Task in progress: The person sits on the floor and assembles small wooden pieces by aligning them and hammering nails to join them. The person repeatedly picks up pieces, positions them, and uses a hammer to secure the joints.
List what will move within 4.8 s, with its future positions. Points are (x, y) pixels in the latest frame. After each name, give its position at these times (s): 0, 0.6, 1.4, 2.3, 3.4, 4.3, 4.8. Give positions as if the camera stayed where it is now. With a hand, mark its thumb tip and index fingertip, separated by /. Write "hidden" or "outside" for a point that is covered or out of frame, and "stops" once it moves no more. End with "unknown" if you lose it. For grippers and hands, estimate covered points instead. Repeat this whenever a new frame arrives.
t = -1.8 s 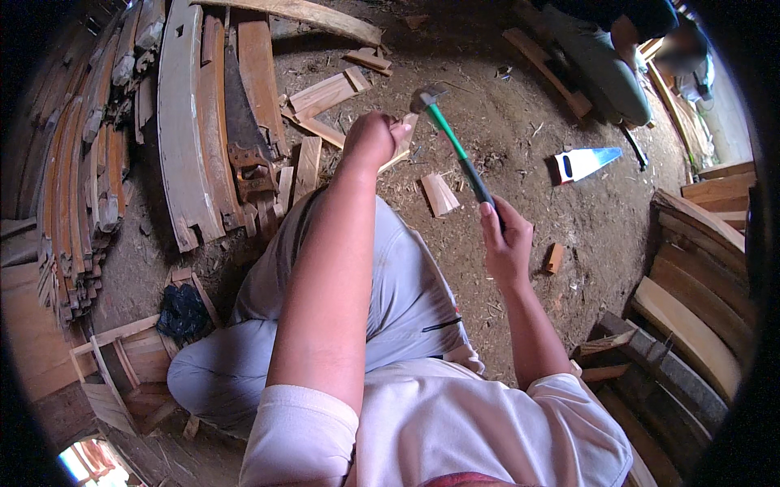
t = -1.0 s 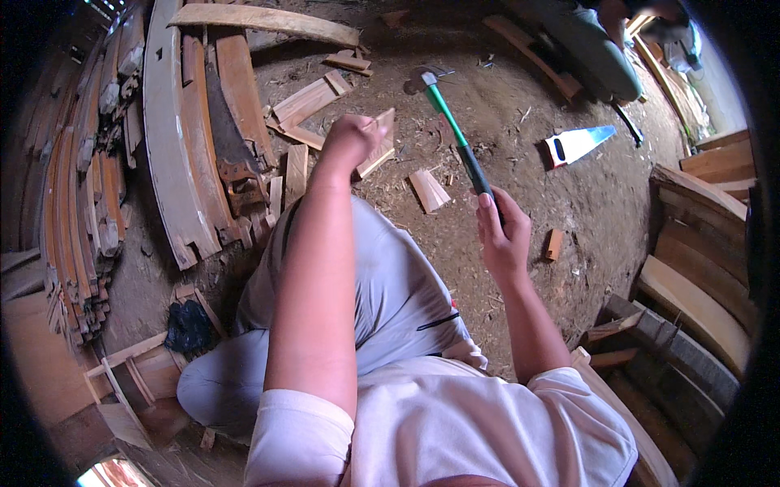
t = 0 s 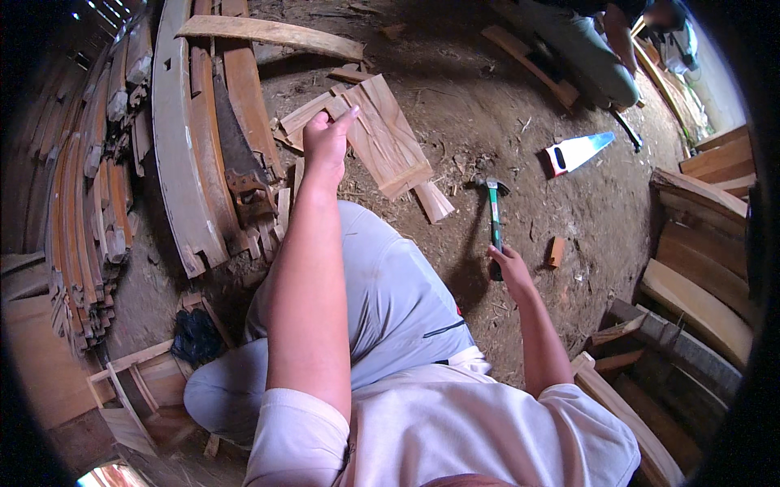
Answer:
wooden board with end cleat: (383, 136) (392, 142) (401, 132) (429, 131) (458, 197) (451, 194) (456, 181)
left hand: (354, 107)/(349, 109) (350, 125)/(346, 121) (351, 139)/(351, 145) (456, 168)/(394, 95) (467, 212)/(468, 150) (460, 199)/(469, 154) (461, 229)/(452, 130)
right hand: (492, 245)/(491, 258) (452, 227)/(478, 189) (415, 141)/(455, 119) (447, 142)/(471, 139) (461, 190)/(480, 139) (459, 182)/(471, 138) (455, 229)/(526, 124)

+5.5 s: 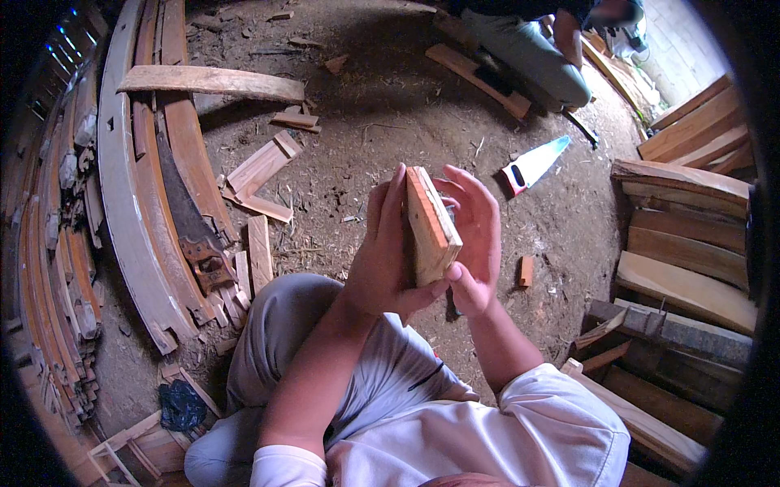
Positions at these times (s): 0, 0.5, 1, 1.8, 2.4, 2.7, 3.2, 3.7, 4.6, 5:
green-handled claw hammer: (452, 246) (452, 246) (452, 246) (452, 246) (452, 246) (452, 246) (452, 246) (452, 246) (418, 198) (418, 203)
wooden board with end cleat: (429, 237) (427, 225) (428, 223) (397, 149) (348, 183) (349, 182) (349, 182) (349, 182) (348, 188) (348, 189)
left hand: (454, 281)/(394, 170) (450, 257)/(391, 163) (454, 252)/(391, 163) (405, 176)/(358, 103) (360, 207)/(367, 158) (356, 202)/(355, 184) (349, 214)/(350, 211) (360, 197)/(353, 193) (361, 187)/(360, 180) (356, 180)/(355, 179)
right hand: (446, 269)/(464, 174) (435, 234)/(464, 193) (444, 229)/(466, 194) (447, 250)/(465, 230) (441, 268)/(462, 245) (441, 265)/(461, 242) (439, 265)/(461, 244) (454, 295)/(468, 291) (438, 240)/(440, 218) (434, 242)/(437, 222)

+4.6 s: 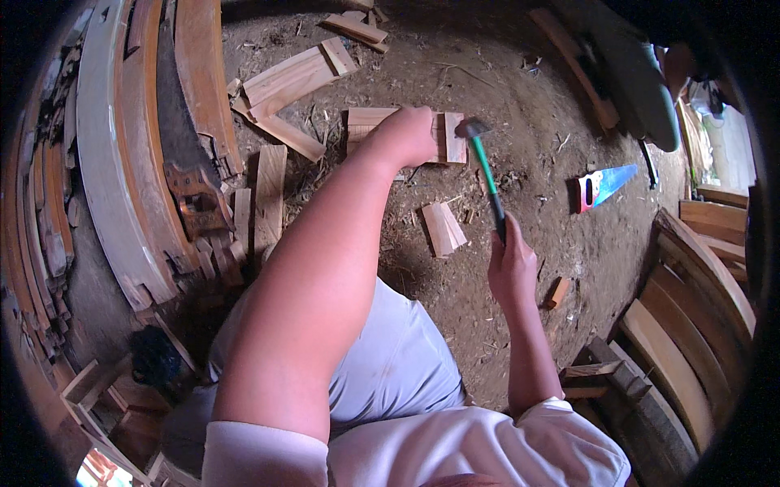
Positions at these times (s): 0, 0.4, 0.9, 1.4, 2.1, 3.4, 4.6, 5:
green-handled claw hammer: (489, 179) (485, 182) (482, 180) (524, 165) (515, 170) stops
left hand: (424, 140)/(424, 129) (421, 129)/(418, 126) (386, 104)/(382, 100) (370, 99)/(367, 100) (358, 102)/(350, 103) (326, 127)/(322, 138) (308, 126)/(304, 136) (403, 92)/(400, 89)
right hand: (496, 237)/(506, 213) (488, 235)/(498, 212) (487, 235)/(494, 212) (516, 213)/(531, 192) (440, 169)/(455, 149) (430, 166)/(450, 143) (434, 162)/(468, 134) (442, 158)/(470, 137)

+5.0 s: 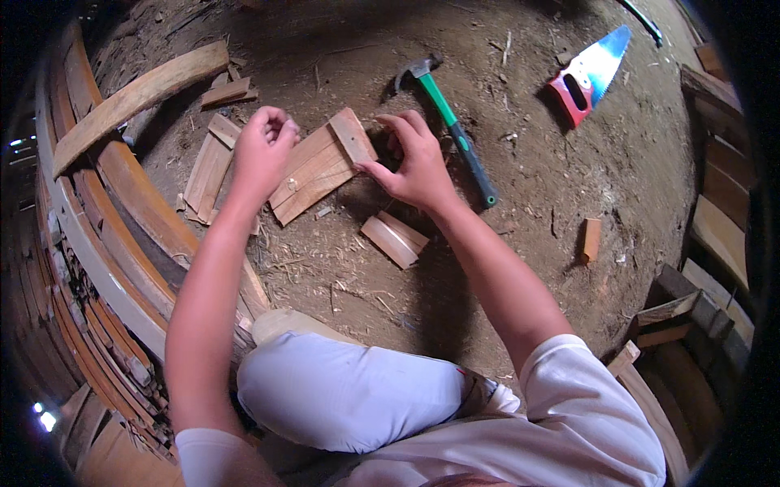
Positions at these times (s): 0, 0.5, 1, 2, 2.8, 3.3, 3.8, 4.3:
green-handled claw hammer: (451, 124) (451, 124) (451, 124) (451, 124) (469, 117) (472, 116) (475, 118) (436, 139)
small metal nail: hidden (342, 136) (335, 112) (350, 113) (356, 112) (357, 113) (359, 112) (364, 112)
left hand: (290, 124)/(289, 121) (333, 139)/(345, 129) (331, 116)/(336, 108) (350, 116)/(350, 112) (354, 114)/(353, 115) (353, 115)/(353, 118) (355, 116)/(354, 119) (355, 115)/(359, 111)
right hand: (359, 165)/(381, 120) (386, 157)/(394, 122) (383, 158)/(394, 123) (385, 159)/(395, 124) (483, 157)/(501, 141) (480, 161)/(497, 150) (481, 159)/(495, 151) (465, 204)/(459, 175)

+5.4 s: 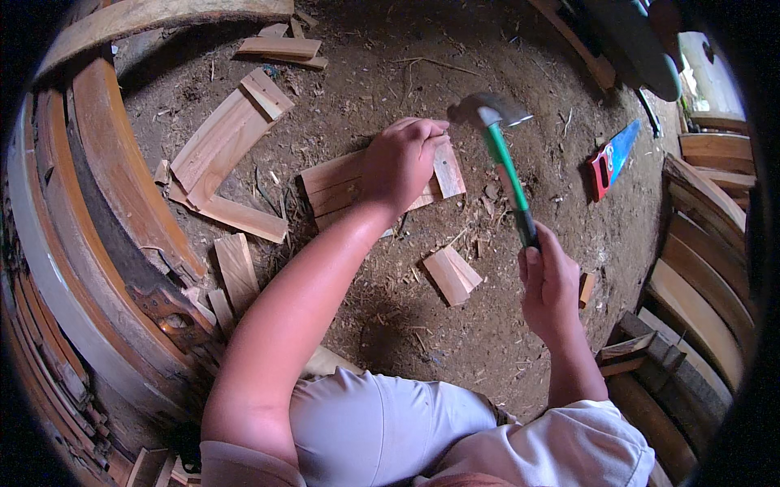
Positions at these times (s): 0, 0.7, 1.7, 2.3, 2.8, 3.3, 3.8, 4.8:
green-handled claw hammer: (512, 179) (510, 183) (520, 175) (497, 177) (544, 164) (541, 168) (515, 174) (540, 176)
left hand: (437, 135)/(437, 129) (433, 134)/(435, 130) (439, 139)/(436, 120) (412, 203)/(386, 134) (410, 203)/(383, 133) (414, 205)/(387, 134) stops
right hand: (528, 253)/(526, 224) (522, 262)/(522, 232) (519, 255)/(518, 241) (509, 248)/(518, 222) (532, 253)/(544, 229) (532, 256)/(546, 229) (521, 249)/(527, 227) (527, 257)/(542, 229)

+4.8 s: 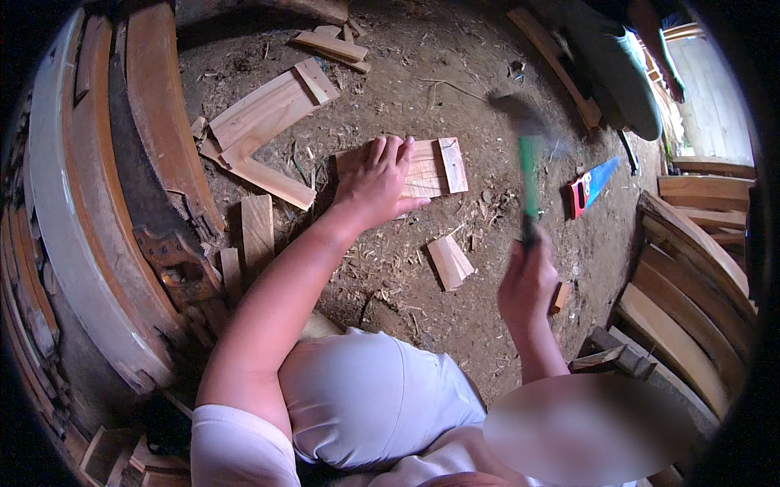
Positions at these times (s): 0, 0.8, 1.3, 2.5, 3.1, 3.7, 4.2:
green-handled claw hammer: (529, 180) (483, 188) (509, 171) (525, 180) (483, 185) (486, 185) (499, 190)
left hand: (422, 200)/(407, 137) (423, 198)/(409, 138) (422, 202)/(409, 142) (419, 200)/(407, 138) (404, 204)/(397, 139) (397, 202)/(392, 139) (385, 203)/(386, 138)
right hand: (515, 244)/(528, 222) (499, 246)/(507, 224) (511, 243)/(518, 223) (514, 246)/(525, 228) (492, 219)/(481, 215) (495, 222)/(487, 215) (502, 227)/(490, 216)

